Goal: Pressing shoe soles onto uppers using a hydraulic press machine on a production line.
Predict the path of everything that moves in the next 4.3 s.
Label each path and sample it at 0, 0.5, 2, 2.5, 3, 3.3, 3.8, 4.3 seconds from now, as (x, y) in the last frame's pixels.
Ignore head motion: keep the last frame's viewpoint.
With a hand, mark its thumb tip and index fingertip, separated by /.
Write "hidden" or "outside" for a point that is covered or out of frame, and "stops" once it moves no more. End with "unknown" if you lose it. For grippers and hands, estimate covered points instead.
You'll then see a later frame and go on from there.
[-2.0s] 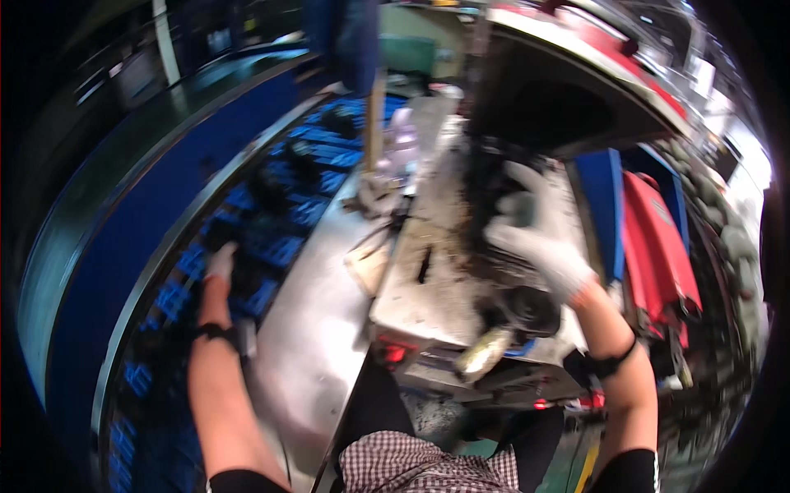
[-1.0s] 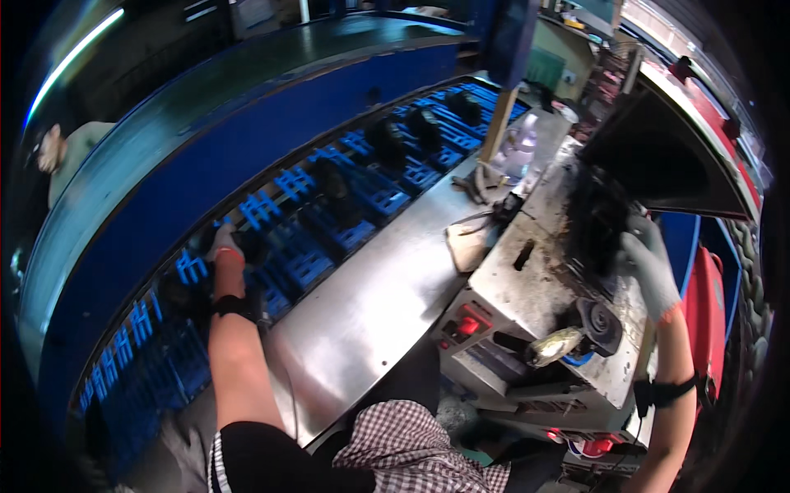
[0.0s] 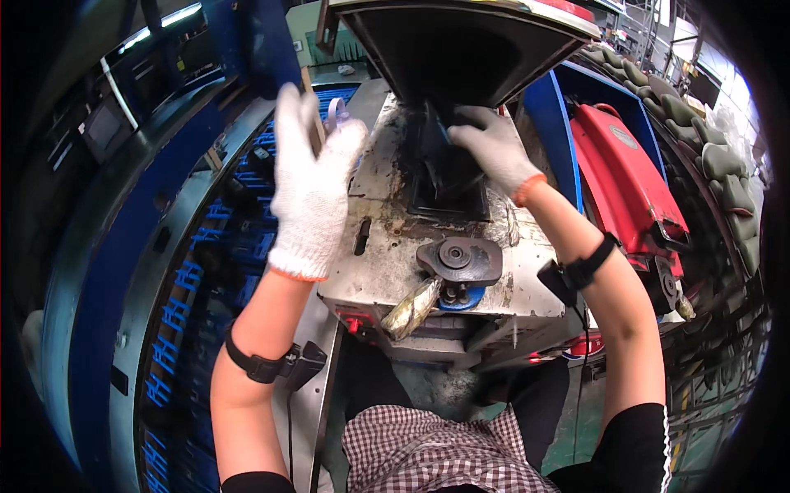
red press lid with black handle: (459, 37) (466, 25) (453, 146) stops
red press lid with black handle: (623, 185) (623, 185) (623, 185) (628, 192) (668, 162) (691, 120) (695, 119) (580, 101)
black leather shoe: hidden hidden hidden hidden hidden (618, 192) (639, 217) (480, 256)
left hand: (353, 120)/(294, 90) outside (491, 179)/(462, 187) (623, 263)/(627, 247) (670, 198)/(685, 183) (687, 113)/(698, 98) (695, 141)/(677, 91) (494, 336)/(477, 271)
right hand: (452, 130)/(459, 105) (412, 175)/(429, 160) (571, 321)/(553, 295) (665, 308)/(674, 295) (654, 251)/(657, 229) (620, 221)/(633, 195) (680, 209)/(661, 220) (583, 318)/(529, 264)

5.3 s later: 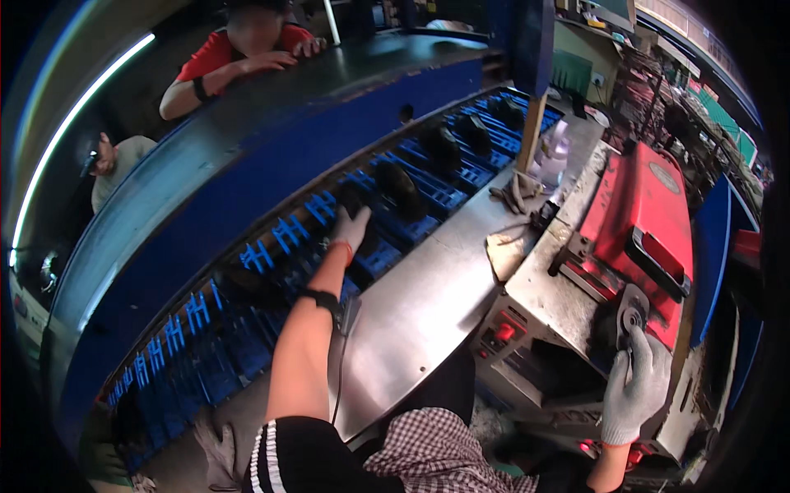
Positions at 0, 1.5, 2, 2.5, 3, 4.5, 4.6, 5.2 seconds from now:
red press lid with black handle: (747, 246) (747, 246) (747, 246) (747, 246) hidden (739, 341) (739, 342) (731, 329)
cam latch with taped handle: (633, 320) (630, 321) (631, 338) stops
black leather shoe: (353, 203) (392, 204) stops
black leather shoe: (253, 286) (297, 299) (618, 324) hidden (732, 340) hidden hidden hidden
left hand: (367, 208)/(340, 203) (280, 303)/(294, 292) (563, 385)/(570, 293) unknown
right hand: (627, 360)/(638, 330) (626, 358)/(638, 329) (577, 451)/(639, 353) unknown

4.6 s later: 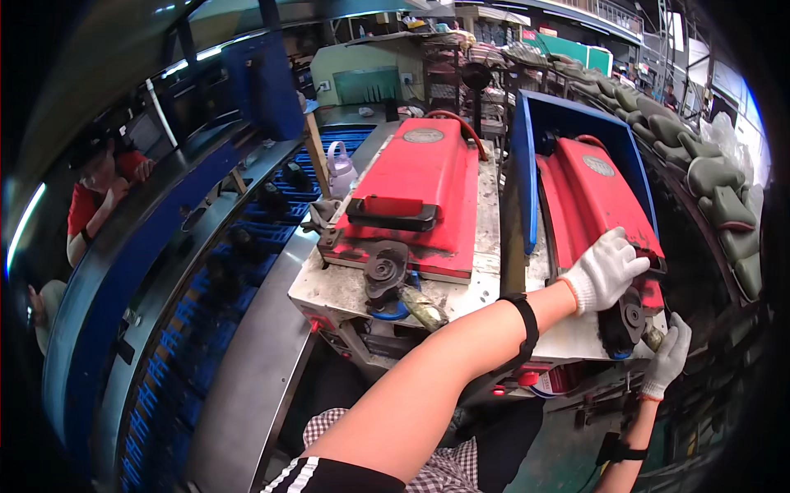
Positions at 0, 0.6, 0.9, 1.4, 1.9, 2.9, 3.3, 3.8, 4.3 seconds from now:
red press lid with black handle: (601, 212) (562, 213) stops
cam latch with taped handle: (393, 276) (393, 276) (393, 270) (408, 267) (401, 270) (410, 272) (413, 272) (412, 273) (407, 276)
left hand: (629, 281)/(641, 266) (424, 237)/(412, 223) (445, 246)/(430, 238) (451, 246)/(443, 238) (449, 246)/(437, 241) (452, 244)/(437, 244) (450, 245)/(434, 245) (452, 244)/(434, 242) (455, 246)/(441, 242)
right hand: (670, 336)/(676, 320) (411, 300)/(402, 267) (428, 297)/(415, 285) (434, 290)/(427, 283) (426, 287)/(429, 287) (438, 284)/(432, 283) (440, 283)/(434, 284) (436, 292)/(432, 287) (403, 302)/(402, 291)

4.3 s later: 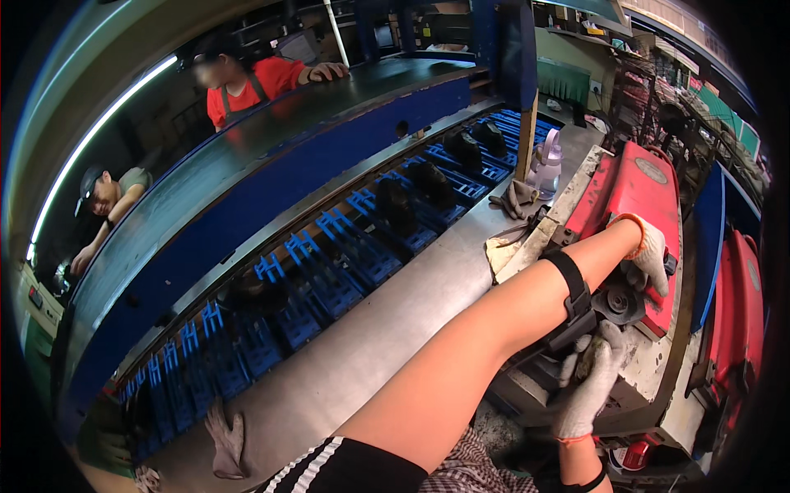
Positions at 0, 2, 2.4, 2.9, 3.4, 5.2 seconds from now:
black leather shoe: hidden (630, 248) (530, 256) (492, 292) (463, 302) (445, 193)
black leather shoe: (253, 296) (253, 296) (253, 296) (253, 296) (253, 296) (308, 278)
left hand: (657, 299)/(641, 288) (541, 214)/(551, 219) (489, 280)/(527, 244) (396, 276)/(455, 259) (449, 333)/(445, 275) (280, 275)/(278, 272)
right hand: (611, 338)/(608, 325) (690, 263)/(667, 238) (591, 336)/(588, 273) (523, 347)/(485, 334) (504, 346)/(458, 341) (497, 385)/(499, 369)

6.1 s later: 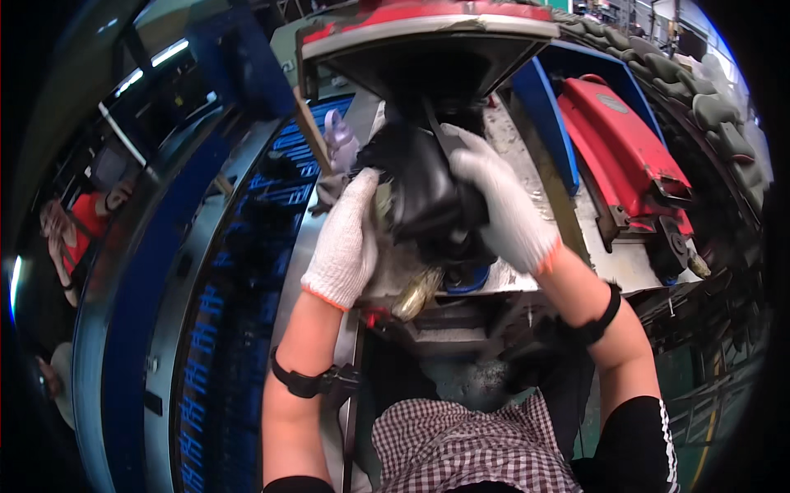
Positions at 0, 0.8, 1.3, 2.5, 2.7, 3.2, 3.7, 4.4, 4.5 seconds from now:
red press lid with black handle: (426, 43) (461, 37) (468, 136) (446, 153) stops
red press lid with black handle: (620, 154) (620, 154) (620, 154) (620, 154) (635, 148) (649, 151) (669, 74) (624, 65) (624, 65)
cam latch with taped handle: (676, 246) (676, 246) (676, 246) (676, 246) (684, 249) (682, 261) stops
black leather shoe: hidden hidden hidden hidden hidden hidden (622, 157) (639, 218) (603, 225)
black leather shoe: (420, 179) (471, 129) hidden hidden hidden hidden hidden hidden hidden
left hand: (362, 173)/(383, 162) outside (506, 162)/(486, 164) (574, 163)/(562, 140) (648, 215)/(643, 186) (668, 193)/(671, 166) (672, 41)/(660, 16) (562, 185)/(525, 124) (509, 239)/(493, 195)
right hand: (454, 158)/(445, 133) (440, 163)/(453, 142) (454, 320)/(427, 314) unknown

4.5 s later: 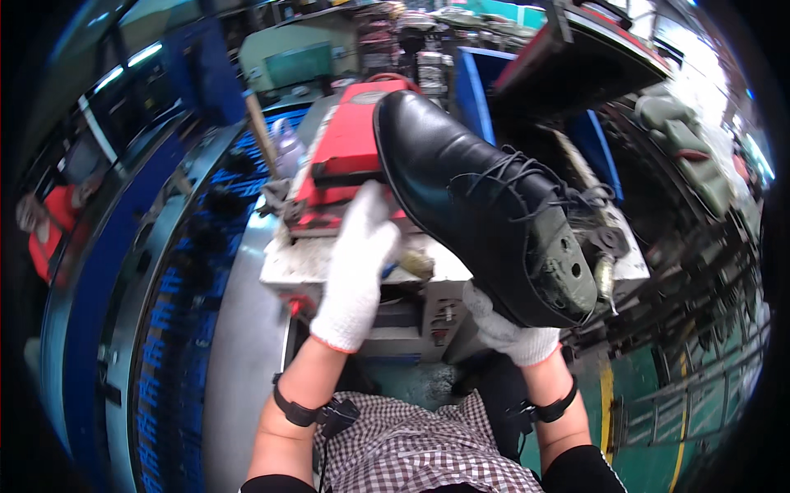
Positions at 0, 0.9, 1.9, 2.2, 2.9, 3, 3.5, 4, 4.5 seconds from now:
cam latch with taped handle: (401, 256) (401, 256) (401, 256) (401, 256) (379, 232) (381, 232) (376, 231) stops
black leather shoe: (484, 210) (280, 309) (174, 293) (182, 295) stops
left hand: (385, 224)/(381, 189) (265, 338)/(277, 319) (185, 293)/(167, 306) (218, 308)/(190, 308) (251, 333)/(235, 318) stops
right hand: (531, 262)/(483, 259) (336, 316)/(298, 339) (333, 359)/(313, 338) (418, 275)/(400, 248) (404, 253)/(405, 224) (404, 254)/(405, 225) (400, 251)/(402, 225) (393, 252)/(400, 230) (388, 254)/(396, 231)

